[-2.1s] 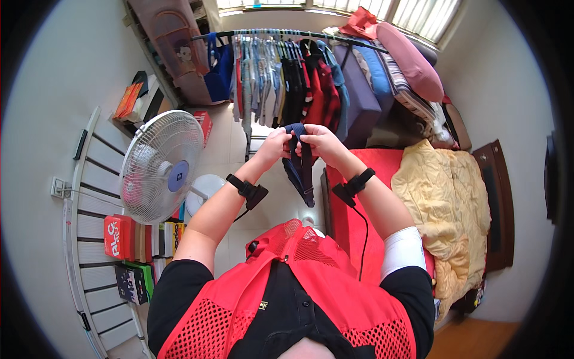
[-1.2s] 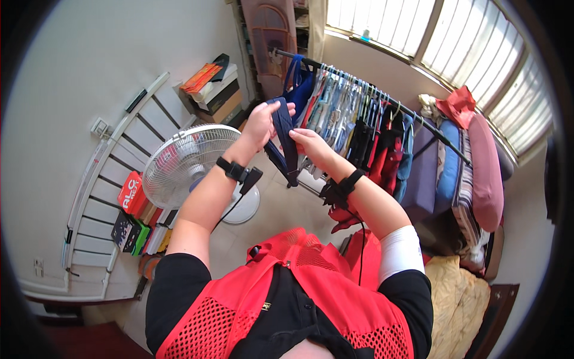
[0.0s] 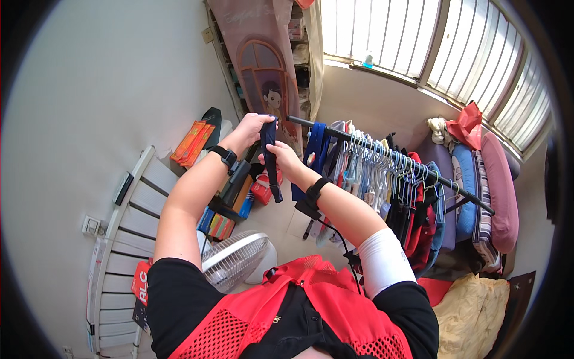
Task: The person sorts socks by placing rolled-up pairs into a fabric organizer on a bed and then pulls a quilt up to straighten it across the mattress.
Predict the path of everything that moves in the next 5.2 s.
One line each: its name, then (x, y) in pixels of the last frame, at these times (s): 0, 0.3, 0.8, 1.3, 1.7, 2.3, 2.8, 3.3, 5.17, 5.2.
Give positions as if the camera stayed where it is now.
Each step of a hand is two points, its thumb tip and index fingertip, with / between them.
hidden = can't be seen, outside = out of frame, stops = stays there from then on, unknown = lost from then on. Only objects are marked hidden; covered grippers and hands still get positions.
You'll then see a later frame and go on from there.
navy blue necktie: (270, 153) (277, 143) (289, 147) (291, 150) (294, 150) (291, 148) (294, 151) (299, 140) hidden hidden
left hand: (272, 114)/(276, 115) (287, 103)/(288, 107) (292, 111)/(295, 117) (289, 117)/(291, 113) (296, 118)/(299, 115) (294, 119)/(297, 110) (289, 118)/(297, 109) (346, 155)/(347, 153) outside outside
right hand: (267, 141)/(263, 143) (276, 124)/(269, 125) (293, 125)/(283, 129) (298, 122)/(288, 123) (299, 123)/(296, 123) (296, 123)/(293, 118) (297, 131)/(297, 124) (349, 156)/(348, 153) outside outside

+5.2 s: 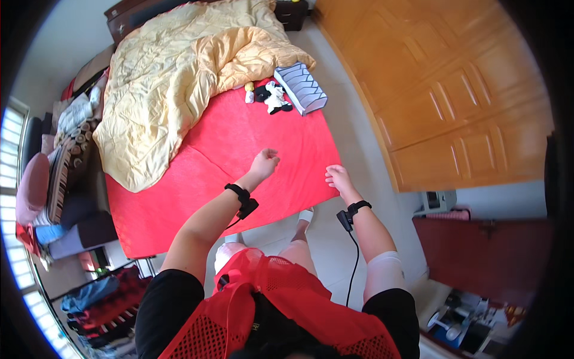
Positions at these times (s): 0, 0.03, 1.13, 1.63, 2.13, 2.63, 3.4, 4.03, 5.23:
gray fabric organizer: (301, 88) (301, 88) (296, 93) (304, 136) (287, 158) (277, 162) stops
white and black rolled socks: hidden hidden (278, 114) (278, 114) (278, 114) (278, 114) (278, 114) (270, 121) (304, 162)
black and pale gray rolled socks: hidden hidden (272, 110) (272, 110) (272, 110) (272, 110) (272, 110) (267, 114) (296, 122)
left hand: (275, 159)/(274, 154) (277, 156)/(274, 150) (299, 117)/(297, 113) (304, 177)/(295, 168) (306, 205)/(295, 199) (314, 187)/(298, 189) (304, 139)/(298, 140) (271, 124)/(263, 133) (307, 166)/(300, 169)
right hand: (325, 167)/(323, 168) (328, 162)/(325, 164) (315, 103)/(316, 104) (319, 167)/(321, 163) (311, 174)/(310, 166) (305, 159)/(299, 148) (294, 124)/(286, 120) (273, 116)/(265, 111) (298, 126)/(291, 123)

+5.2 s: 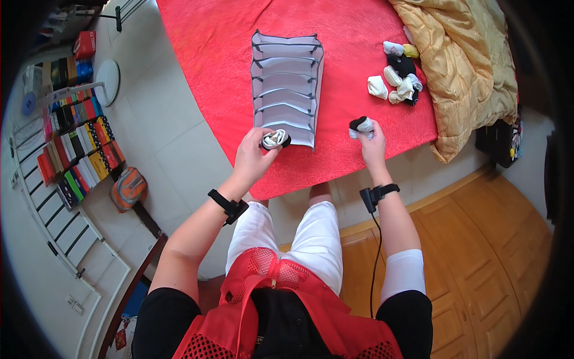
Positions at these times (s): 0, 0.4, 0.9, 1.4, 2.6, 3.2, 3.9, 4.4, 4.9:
black and pale gray rolled socks: (361, 127) (307, 136) (303, 136) (291, 137) hidden hidden (297, 131) stops
cream rolled socks: (378, 87) (378, 87) (378, 87) (378, 87) (378, 87) (374, 88) (357, 113) (284, 122) (278, 115)
cream rolled socks: (392, 76) (392, 76) (392, 76) (392, 76) (392, 76) (387, 73) (379, 109) (319, 125) (295, 115)
left hand: (278, 145)/(272, 132) (284, 145)/(278, 132) (272, 140)/(271, 129) (271, 139)/(273, 132) (367, 110)/(363, 96) (374, 94)/(367, 82) (355, 118)/(351, 104) (283, 129)/(279, 115) (269, 121)/(271, 111)
right hand: (355, 131)/(360, 120) (305, 144)/(309, 120) (311, 138)/(313, 125) (301, 137)/(302, 138) (395, 107)/(400, 98) (387, 79)/(393, 75) (377, 114)/(385, 104) (323, 130)/(328, 118) (305, 119)/(305, 110)

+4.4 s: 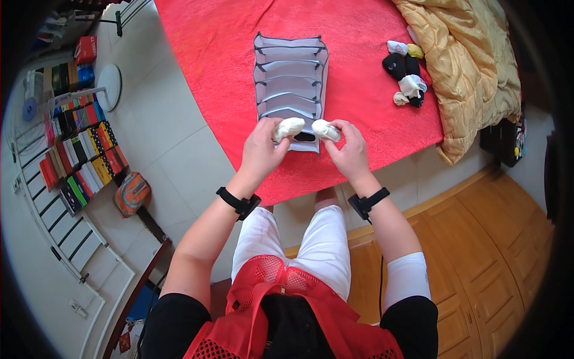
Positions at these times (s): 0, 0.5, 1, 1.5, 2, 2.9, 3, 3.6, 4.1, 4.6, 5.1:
cream rolled socks: (325, 130) (300, 120) (296, 121) (299, 121) (305, 120) (305, 120) (305, 120) (305, 120) (305, 120) hidden hidden
off-white folded socks: (409, 86) (409, 86) (409, 86) (409, 86) (409, 86) (412, 89) (410, 90) (390, 104) (338, 138) (285, 122) (296, 119)
small beige rolled socks: (401, 99) (401, 99) (401, 99) (401, 99) (401, 99) (402, 95) (402, 97) (391, 118) (363, 136) (301, 124) (305, 122)
left hand: (288, 135)/(284, 121) (274, 126)/(275, 116) (273, 121)/(275, 117) (274, 123)/(274, 120) (280, 121)/(277, 120) (402, 89)/(412, 77) (401, 88)/(410, 78) (383, 107)/(384, 97) (329, 145)/(330, 130) (275, 128)/(277, 116) (289, 126)/(290, 117)
right hand: (329, 135)/(334, 123) (311, 124)/(309, 115) (308, 119)/(307, 120) (305, 122)/(306, 124) (333, 134)/(333, 131) (398, 103)/(398, 95) (397, 102)/(397, 97) (389, 122)/(390, 118) (361, 140)/(366, 135) (307, 128)/(308, 124) (309, 127)/(311, 128)

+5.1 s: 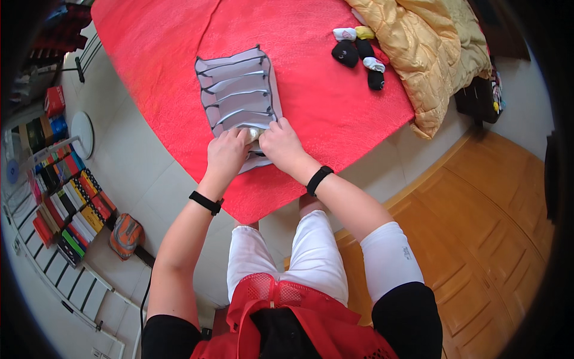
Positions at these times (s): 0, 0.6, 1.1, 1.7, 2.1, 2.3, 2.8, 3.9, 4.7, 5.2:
white rolled socks with pink print: (344, 34) (344, 34) (344, 34) (347, 34) (344, 37) (340, 49) (340, 66) (228, 123) (240, 119) (243, 116)
white rolled socks with red print: (374, 65) (374, 65) (374, 65) (374, 65) (366, 65) (362, 71) (367, 80) (256, 123) (255, 119) (257, 116)
bulky black rolled socks with logo: (345, 54) (345, 54) (345, 54) (345, 54) (340, 61) (336, 73) (347, 78) stops
left hand: (247, 143)/(246, 134) (264, 135)/(260, 130) (332, 105)/(328, 99) (345, 47)/(335, 28) (342, 44)/(336, 32) (340, 56)/(333, 43) (344, 75)/(336, 55) (228, 132)/(223, 115) (235, 128)/(232, 123) (237, 125)/(238, 122)
right hand: (268, 140)/(270, 139) (315, 134)/(314, 127) (371, 117)/(376, 108) (382, 76)/(389, 65) (365, 71)/(370, 63) (363, 76)/(367, 69) (363, 85)/(371, 77) (267, 128)/(266, 114) (266, 119)/(265, 116) (263, 120)/(266, 118)

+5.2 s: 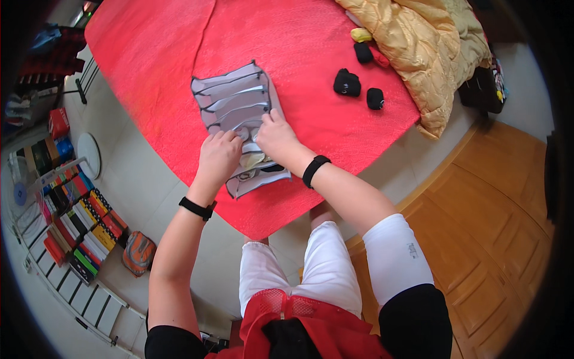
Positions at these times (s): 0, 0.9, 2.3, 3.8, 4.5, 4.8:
yellow rolled socks: (361, 35) (364, 34) hidden (315, 59) stops
red rolled socks: (379, 57) (379, 57) hidden (358, 96) (362, 117) (342, 132)
plain black rolled socks: (363, 52) (363, 52) (363, 52) (332, 98) (340, 113) (314, 133)
white rolled socks with black motif: hidden hidden (349, 36) (333, 77) stops
gray-white rolled socks: (353, 18) (353, 18) (375, 46) (357, 79) stops
yellow quilt: (426, 49) (444, 55) stops
left hand: (237, 145)/(238, 142) (364, 59)/(362, 39) (355, 58)/(365, 53) (328, 103)/(319, 86) (336, 124)/(334, 101) (314, 140)/(308, 121)
right hand: (264, 137)/(266, 134) (399, 46)/(407, 30) (371, 58)/(375, 35) (358, 101)/(366, 83) (355, 123)/(367, 112) (335, 139)/(341, 115)

